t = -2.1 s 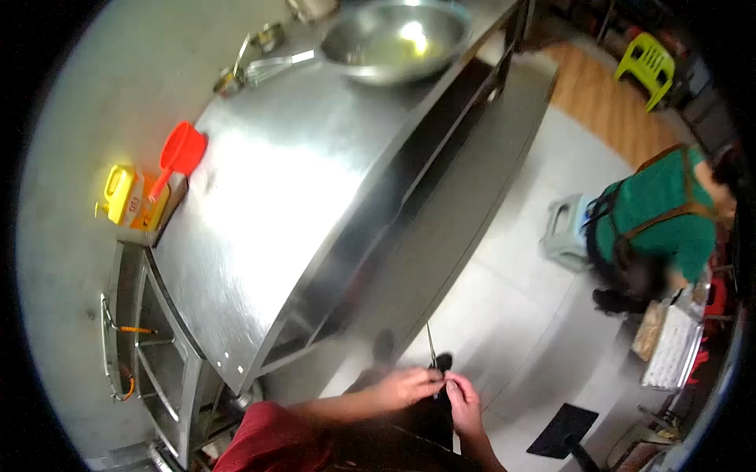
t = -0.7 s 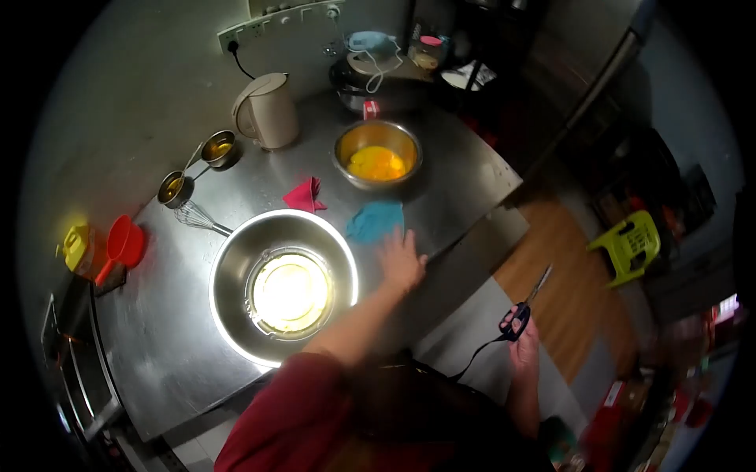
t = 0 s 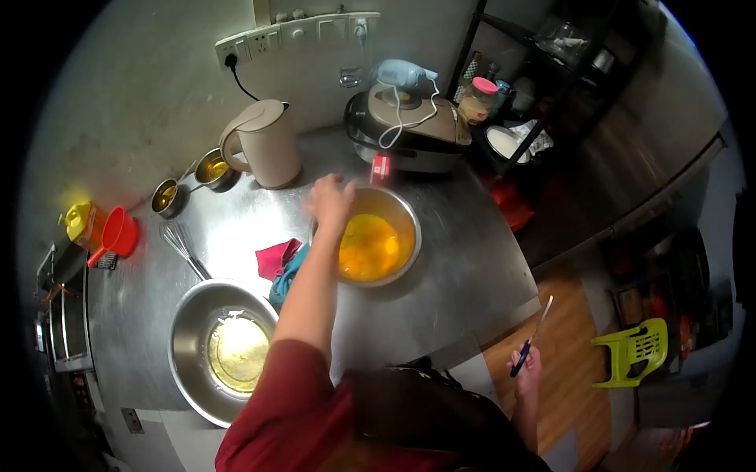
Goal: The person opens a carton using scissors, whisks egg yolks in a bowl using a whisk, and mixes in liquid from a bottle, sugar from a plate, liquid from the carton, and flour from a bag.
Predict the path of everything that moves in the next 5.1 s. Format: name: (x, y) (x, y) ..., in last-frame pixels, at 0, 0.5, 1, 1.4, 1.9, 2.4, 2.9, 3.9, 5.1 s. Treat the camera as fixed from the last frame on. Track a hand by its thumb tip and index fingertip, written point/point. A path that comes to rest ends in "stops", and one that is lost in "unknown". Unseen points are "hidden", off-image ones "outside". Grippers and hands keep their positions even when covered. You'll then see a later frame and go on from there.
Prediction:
blue-handled scissors: (528, 343) (521, 265) (492, 270) (494, 261) (494, 261) (494, 261) (494, 261) (494, 261) (485, 270)
red milk carton: (382, 170) (406, 168) (472, 268) (469, 280) (471, 281) (476, 287) (479, 292) (469, 302) (452, 259)
left hand: (353, 185)/(337, 178) (410, 171)/(398, 171) (466, 271)/(468, 255) (477, 293)/(470, 254) (475, 284)/(469, 257) (484, 287)/(479, 263) (491, 290)/(483, 267) (487, 294)/(478, 270) (458, 276)/(440, 243)
right hand: (516, 353)/(522, 347) (517, 277)/(523, 266) (506, 267)/(499, 258) (476, 274)/(474, 270) (477, 279)/(480, 275) (484, 288)/(483, 283) (484, 298)/(483, 291) (485, 313)/(482, 308) (496, 279)/(489, 273)

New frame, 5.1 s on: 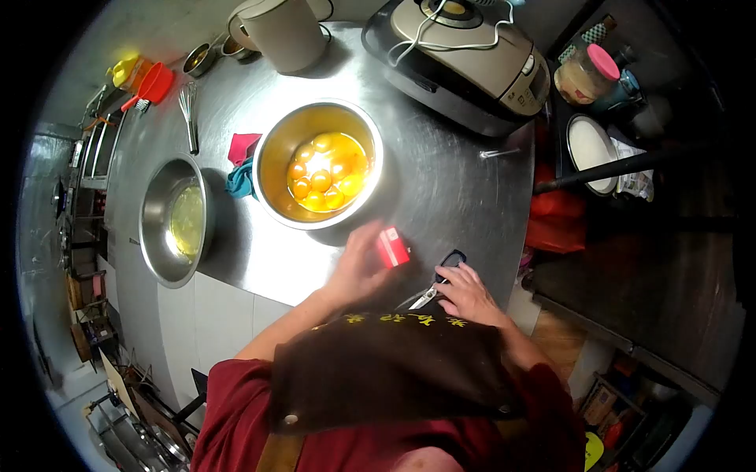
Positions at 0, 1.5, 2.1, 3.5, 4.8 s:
blue-handled scissors: (437, 284) (460, 282) (460, 282) (460, 282) (445, 276)
red milk carton: (392, 248) (397, 273) (396, 271) (390, 292) (376, 288)
left hand: (389, 271)/(381, 221) (375, 250)/(386, 248) (374, 250)/(387, 249) (378, 297)/(373, 283) (374, 293)/(369, 265)
right hand: (444, 303)/(438, 291) (420, 299)/(418, 269) (423, 288)/(416, 268) (389, 304)/(391, 278) (445, 291)/(451, 266)

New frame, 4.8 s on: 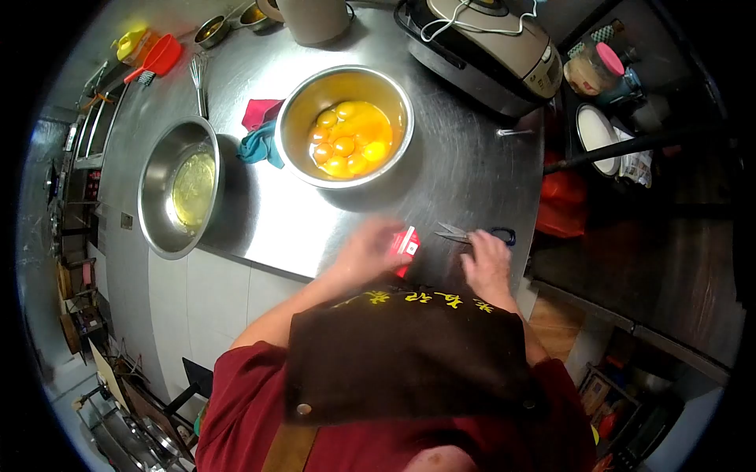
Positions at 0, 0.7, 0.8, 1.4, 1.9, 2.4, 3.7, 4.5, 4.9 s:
blue-handled scissors: (472, 238) (471, 254) (467, 262) (446, 269) (444, 272) (442, 270) (495, 251) stops
red milk carton: (404, 250) (403, 245) (404, 245) (404, 247) (405, 249) (408, 252) (463, 113) stops
printed plastic flour bag: (634, 163) (634, 163) (634, 163) (634, 163) (634, 163) (634, 163) (634, 163) (665, 184) (584, 222)
left hand: (402, 255)/(397, 226) (402, 259)/(401, 231) (403, 258)/(401, 231) (402, 258)/(400, 231) (403, 264)/(404, 235) (405, 269)/(407, 239) (477, 130)/(469, 95) (451, 183)/(461, 163) (470, 213)/(476, 186)
right hand: (466, 258)/(473, 233) (481, 276)/(485, 267) (464, 295)/(465, 268) (446, 290)/(448, 281) (445, 289)/(451, 290) (440, 288)/(449, 287) (637, 194)/(636, 198) (686, 210)/(683, 199) (617, 230)/(613, 220)

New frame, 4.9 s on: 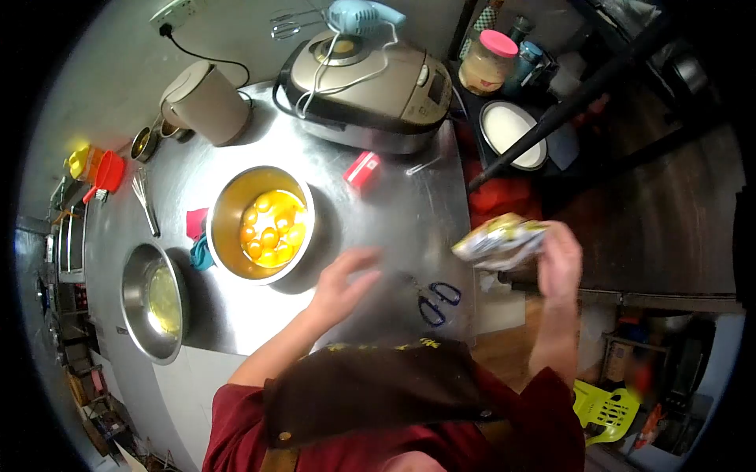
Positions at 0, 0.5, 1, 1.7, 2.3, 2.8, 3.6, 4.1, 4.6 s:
blue-handled scissors: (424, 294) (424, 294) (424, 294) (429, 291) (420, 314) (408, 319) (400, 321) (390, 319) (383, 318)
printed plastic flour bag: (501, 242) (347, 308) (346, 330) (364, 328) (364, 334) (365, 336) (366, 334) (362, 332) (360, 328)
left hand: (376, 278)/(375, 250) (335, 318)/(328, 296) (325, 328)/(310, 322) (364, 320)/(369, 306) (367, 316)/(371, 312) (370, 322)/(372, 316) (372, 318)/(372, 314) (361, 322)/(361, 310) (344, 322)/(342, 313)
right hand: (546, 232)/(538, 223) (371, 300)/(367, 287) (370, 320)/(367, 308) (440, 314)/(447, 297) (439, 349)/(444, 304) (423, 345)/(433, 307) (414, 340)/(416, 305) (401, 341)/(403, 301) (394, 348)/(402, 301)

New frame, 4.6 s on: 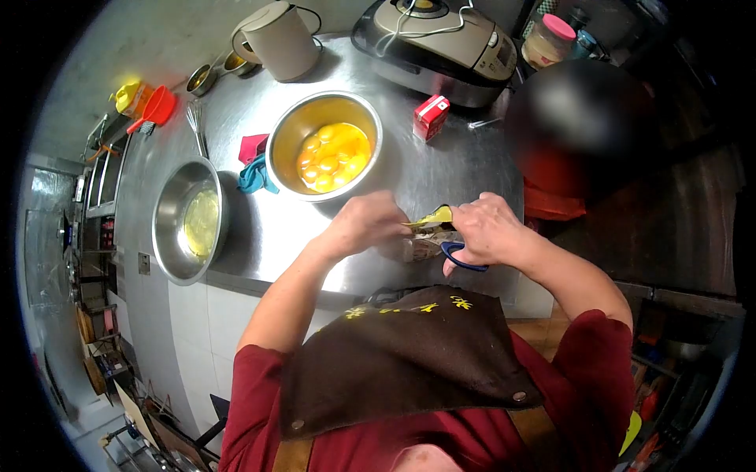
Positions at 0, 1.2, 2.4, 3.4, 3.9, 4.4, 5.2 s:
blue-handled scissors: (441, 241) (416, 237) (415, 234) (446, 230) (456, 213) (454, 202) (457, 206)
printed plastic flour bag: (419, 241) (396, 234) (391, 236) (405, 217) (410, 220) (396, 89) (354, 79)
yellow plastic bag strip: hidden hidden hidden (371, 204) (350, 154) (324, 96) (319, 65)
left hand: (403, 234)/(403, 225) (383, 218)/(376, 218) (361, 206)/(358, 206) (388, 222)/(379, 206) (377, 225)/(379, 217) (342, 98)/(342, 96) (330, 75)/(331, 70)
right hand: (448, 272)/(463, 225) (423, 271)/(435, 227) (431, 260)/(431, 220) (450, 241)/(466, 221) (468, 222)/(476, 206) (460, 180)/(461, 163) (479, 126)/(480, 126)

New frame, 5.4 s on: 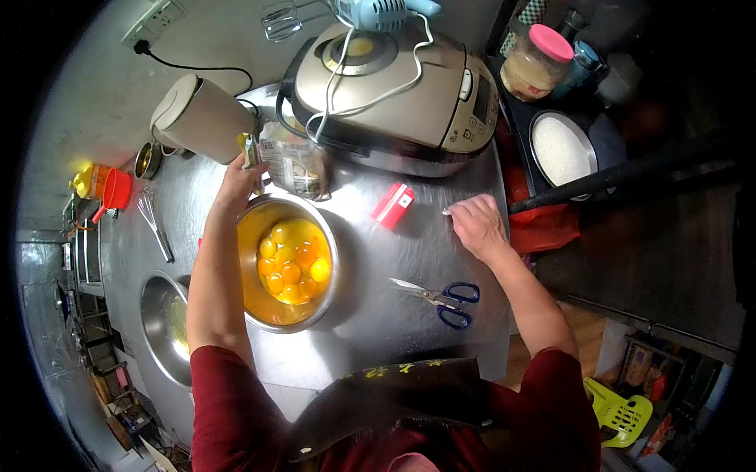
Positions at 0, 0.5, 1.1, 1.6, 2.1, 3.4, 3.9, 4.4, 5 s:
blue-handled scissors: (436, 296) (436, 296) (436, 296) (436, 296) (436, 296) (304, 408) (202, 417) (166, 385) (163, 329)
wrapped drinking straw: (450, 211) (455, 229) (557, 206) (615, 193) (587, 127) hidden hidden hidden hidden
yellow plastic bag strip: (250, 152) (252, 147) (413, 303) (389, 331) (350, 362) (247, 419) (188, 398) (156, 373) (145, 388)
left hand: (266, 162)/(267, 153) (269, 159)/(269, 151) (421, 303)/(427, 299) (409, 333)/(409, 332) (371, 362)/(370, 362) (249, 421)/(253, 418) (190, 400)/(190, 395) (156, 373)/(158, 371) (145, 390)/(147, 387)
right hand: (457, 217)/(455, 214) (465, 236)/(460, 230) (458, 302)/(456, 298) (610, 191)/(616, 185) (621, 116)/(621, 110) (313, 418)/(310, 406) (204, 425)/(203, 418) (167, 390)/(170, 387) (162, 335)/(165, 331)

